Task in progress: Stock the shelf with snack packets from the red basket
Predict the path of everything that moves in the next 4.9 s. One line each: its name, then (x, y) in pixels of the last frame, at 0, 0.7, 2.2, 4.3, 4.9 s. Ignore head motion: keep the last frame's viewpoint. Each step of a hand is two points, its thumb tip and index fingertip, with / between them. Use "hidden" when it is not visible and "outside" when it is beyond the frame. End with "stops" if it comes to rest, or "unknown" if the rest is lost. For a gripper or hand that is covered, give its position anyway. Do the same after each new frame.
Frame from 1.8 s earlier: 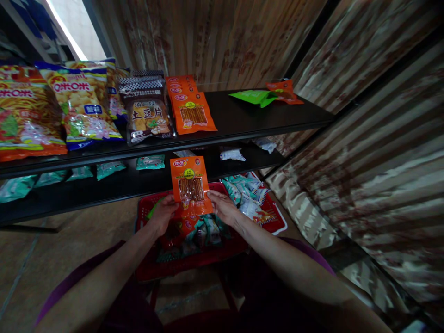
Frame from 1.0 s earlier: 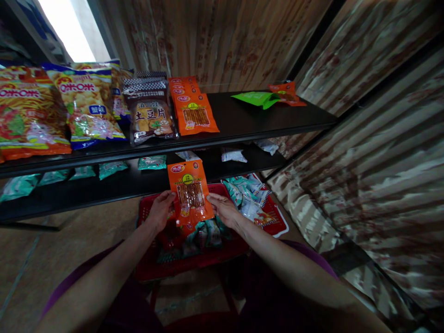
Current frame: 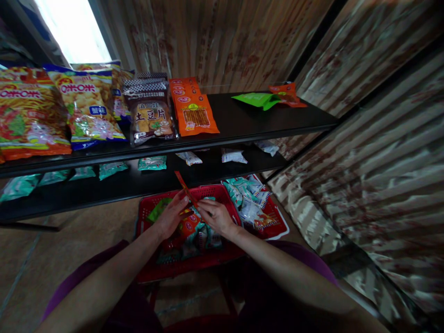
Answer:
orange snack stick packet: (187, 191) (190, 189) (184, 190) (212, 186) (198, 91)
left hand: (189, 198)/(190, 193) (184, 200)/(182, 198) (174, 193)/(173, 190) unknown
right hand: (199, 209)/(191, 207) (194, 216)/(185, 210) (203, 204)/(202, 191) (230, 200)/(221, 196) (212, 102)/(211, 104)

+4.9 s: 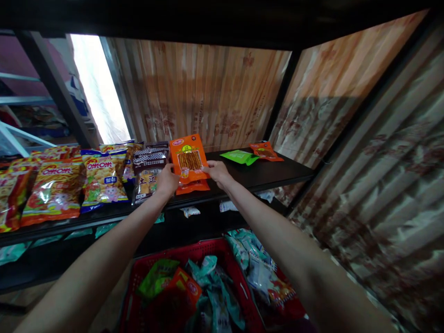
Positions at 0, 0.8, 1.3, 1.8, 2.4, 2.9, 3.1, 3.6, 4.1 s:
orange snack stick packet: (189, 160) (189, 173) stops
left hand: (177, 178)/(177, 166) (178, 184)/(182, 185) (189, 185)/(186, 183) (195, 191)/(189, 186) (194, 190)/(188, 186) (195, 193)/(191, 190) (190, 191)/(189, 190) (193, 189)/(190, 183) (179, 190)/(179, 180)
right hand: (200, 167)/(199, 167) (202, 180)/(201, 181) (202, 179)/(204, 170) (200, 180)/(198, 173) (200, 180)/(198, 172) (199, 183)/(197, 176) (199, 183)/(197, 174) (192, 179)/(190, 171) (186, 175)/(182, 170)

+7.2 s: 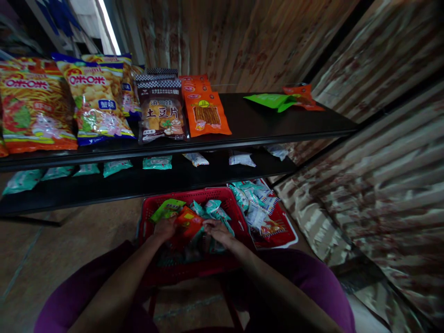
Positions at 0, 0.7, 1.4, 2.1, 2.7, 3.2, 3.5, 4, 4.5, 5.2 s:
orange snack stick packet: (186, 227) (208, 210) (211, 208) (207, 209) (214, 208) (212, 205) (207, 200) (210, 215) (211, 213) (205, 217)
left hand: (175, 224)/(179, 220) (194, 201)/(194, 199) (191, 194)/(192, 196) (190, 195)/(188, 197) (198, 204)/(198, 202) (199, 203)/(198, 201) (197, 201)/(197, 196) (207, 213)/(210, 217) (185, 193)/(182, 191) (186, 197)/(183, 198)
right hand: (205, 228)/(202, 225) (218, 199)/(213, 199) (222, 193)/(216, 198) (217, 199)/(214, 197) (222, 197)/(220, 195) (220, 197)/(217, 190) (217, 207)/(212, 196) (203, 233)/(199, 205) (212, 214)/(210, 207) (216, 202)/(214, 202)

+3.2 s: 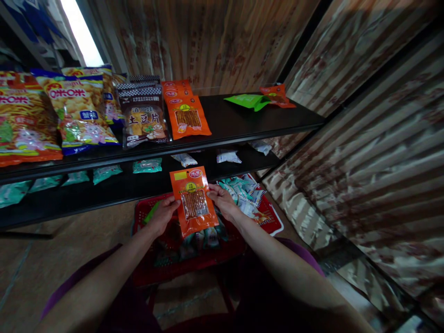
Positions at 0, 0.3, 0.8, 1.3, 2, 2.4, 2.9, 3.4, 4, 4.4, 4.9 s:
orange snack stick packet: (194, 201) (190, 197) (193, 210) (193, 208) (189, 212) (191, 207) (191, 208) (192, 205) (190, 199) (191, 197) (190, 194)
left hand: (185, 201)/(185, 199) (183, 198)/(184, 195) (194, 210)/(196, 213) (172, 192)/(170, 191) (173, 196)/(171, 197) (177, 198)/(175, 198) (177, 201)/(175, 200) (180, 208)/(179, 203) unknown
right hand: (206, 193)/(203, 187) (203, 203)/(198, 193) (190, 228)/(186, 203) (197, 210)/(197, 203) (201, 199)/(201, 199) (202, 197)/(200, 198) (200, 198)/(198, 198) (202, 196)/(200, 194) (202, 210)/(197, 198) (205, 216)/(199, 196) (205, 215)/(199, 195)

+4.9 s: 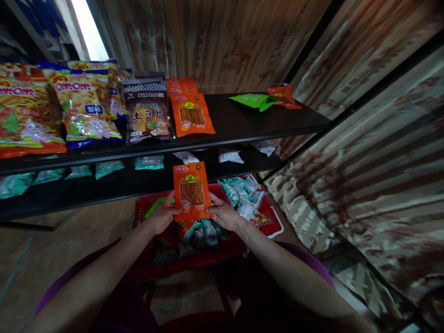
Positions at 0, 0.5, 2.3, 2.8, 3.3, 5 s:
orange snack stick packet: (191, 192) (191, 191) (199, 103) (195, 108) (195, 113) (192, 113)
left hand: (185, 213)/(182, 191) (183, 213)/(182, 190) (186, 110)/(184, 100) (185, 111)/(183, 112) unknown
right hand: (206, 213)/(200, 194) (207, 213)/(200, 194) (216, 113)/(214, 110) (207, 115)/(205, 117) (207, 118)/(207, 119) (200, 231)/(192, 225)

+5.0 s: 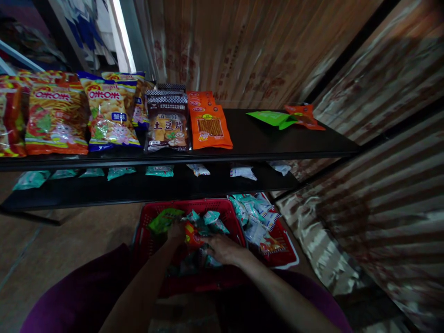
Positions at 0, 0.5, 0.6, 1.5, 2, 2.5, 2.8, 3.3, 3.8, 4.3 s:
orange snack stick packet: (190, 238) (182, 229) (192, 232) (200, 211) (204, 219) (199, 214) (194, 209) (194, 207) (199, 217) (199, 213)
right hand: (207, 252)/(198, 243) (207, 242)/(203, 228) (205, 228)/(203, 214) (217, 212)/(210, 209) (217, 206)/(216, 205) (212, 211)/(210, 207) (209, 222)/(207, 210) (198, 239)/(201, 209) (207, 227)/(201, 211) (211, 227)/(207, 214)

